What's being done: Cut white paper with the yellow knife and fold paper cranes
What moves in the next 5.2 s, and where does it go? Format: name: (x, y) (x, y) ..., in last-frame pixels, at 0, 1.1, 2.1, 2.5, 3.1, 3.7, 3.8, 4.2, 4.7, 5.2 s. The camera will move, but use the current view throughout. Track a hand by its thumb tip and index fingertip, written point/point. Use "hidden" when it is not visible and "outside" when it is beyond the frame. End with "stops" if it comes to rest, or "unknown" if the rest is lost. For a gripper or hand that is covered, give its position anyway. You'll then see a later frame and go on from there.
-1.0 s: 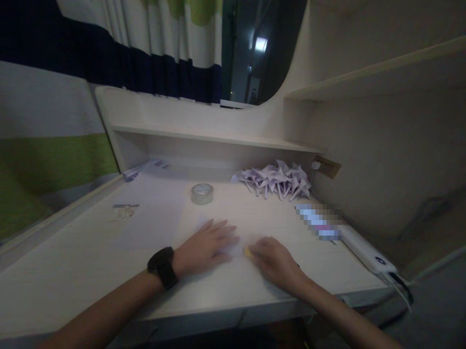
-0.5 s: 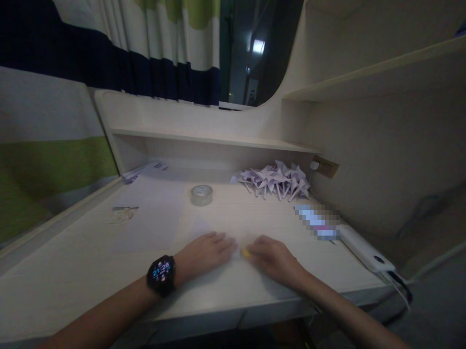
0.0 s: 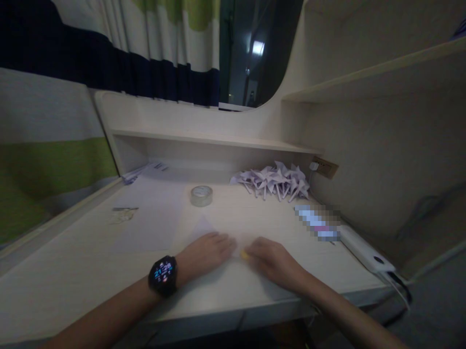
yellow utility knife: (261, 258) (253, 260) (270, 262) (271, 262) (268, 260) (268, 261) (268, 260) (267, 259) (265, 258) (265, 264)
white paper folded into a triangle: (211, 238) (211, 237) (214, 241) (216, 246) stops
left hand: (228, 255)/(237, 248) (228, 254)/(232, 252) (211, 254)/(223, 247) (224, 249)/(236, 239) (228, 251)/(238, 239) unknown
right hand: (252, 259)/(245, 259) (249, 267)/(239, 259) (250, 266)/(242, 258) (250, 268)/(243, 260) (247, 265)/(245, 268) (249, 265)/(244, 268) (248, 264)/(244, 268) (248, 263)/(244, 265) (248, 261)/(243, 265) (254, 269)/(250, 274)

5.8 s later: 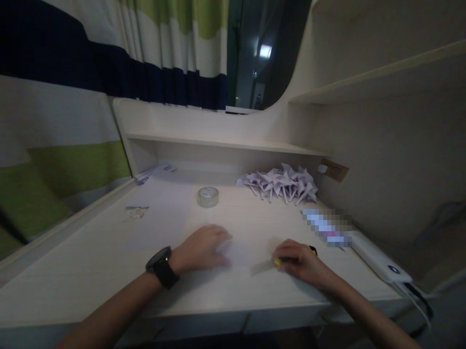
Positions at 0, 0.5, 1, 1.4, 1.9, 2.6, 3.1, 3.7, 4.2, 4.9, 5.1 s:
yellow utility knife: (285, 260) (287, 253) (286, 253) (286, 253) (287, 247) (286, 253) (280, 256) (275, 259) (273, 261) (269, 268) (272, 268)
white paper folded into a triangle: (221, 246) (225, 247) (225, 246) (225, 245) (225, 245) (226, 244) (226, 247) (228, 252) stops
left hand: (233, 262)/(233, 242) (229, 260)/(224, 259) (224, 253)/(226, 254) (222, 255)/(225, 254) (222, 249)/(231, 240) (236, 266)/(236, 243) (236, 263)/(238, 237) (237, 240)/(234, 243) (240, 235)/(239, 238) (241, 237)/(238, 242) (238, 246)/(245, 236)
right hand: (277, 265)/(273, 263) (278, 257)/(275, 255) (277, 255)/(274, 253) (277, 254)/(273, 252) (279, 245)/(273, 241) (274, 252)/(270, 256) (265, 258)/(262, 259) (262, 259)/(257, 260) (264, 261)/(260, 262) (262, 271)/(255, 262) (278, 276)/(265, 262)

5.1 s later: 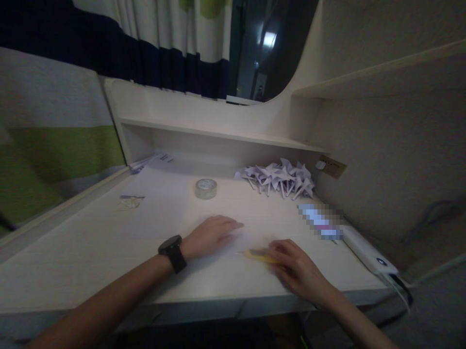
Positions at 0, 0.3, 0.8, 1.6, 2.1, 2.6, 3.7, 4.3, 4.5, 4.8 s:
yellow utility knife: (269, 259) (268, 258) (262, 258) (259, 258) (258, 258) (256, 259) (252, 259) (252, 259) (249, 260) (246, 260)
white paper folded into a triangle: (225, 242) (223, 243) (222, 245) (222, 245) (222, 245) (221, 245) (216, 245) stops
left hand: (236, 237)/(243, 228) (224, 246)/(237, 235) (226, 251)/(237, 238) unknown
right hand: (274, 266)/(262, 253) (275, 266)/(259, 259) (272, 266)/(255, 261) (268, 268)/(250, 258) (265, 269)/(247, 255) (261, 268)/(245, 257) (261, 269)/(241, 260) (259, 270)/(240, 262) (258, 272)/(238, 261) (256, 273)/(235, 260)

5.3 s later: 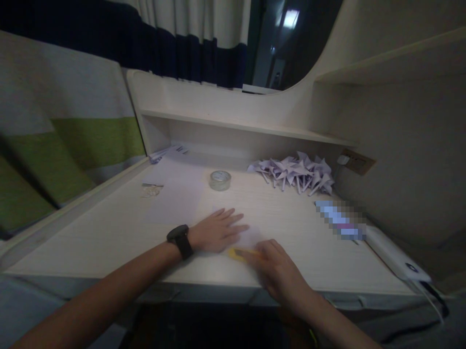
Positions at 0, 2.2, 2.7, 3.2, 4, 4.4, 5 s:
yellow utility knife: (253, 255) (310, 238) stops
white rectangular paper strip: hidden (239, 187) (244, 194) (237, 200) (234, 196) (239, 196) (239, 201)
left hand: (237, 239)/(249, 227) (236, 192)/(237, 188) (234, 198)/(232, 191) (231, 195)/(229, 198) (227, 191)/(227, 191) (231, 189)/(232, 192) unknown
right hand: (259, 269)/(240, 254) (255, 201)/(256, 191) (262, 192)/(258, 191) (249, 195)/(251, 192) (248, 202)/(247, 191) (252, 196)/(246, 200) (249, 204)/(248, 207)

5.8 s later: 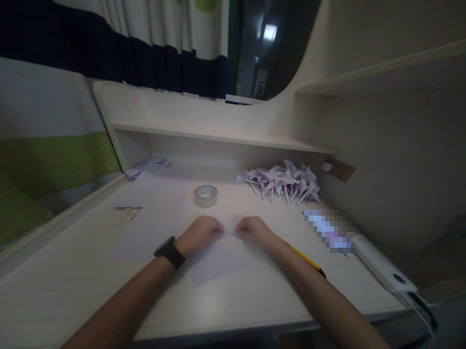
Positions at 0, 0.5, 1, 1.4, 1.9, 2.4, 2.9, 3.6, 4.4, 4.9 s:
left hand: (222, 235)/(224, 238) (219, 231)/(221, 233) (217, 229)/(220, 231) (225, 230)/(224, 234) (223, 230)/(224, 233) (220, 227)/(222, 232) (221, 226)/(225, 230) (219, 227)/(221, 231) (218, 226)/(222, 231) (217, 225)/(217, 230)

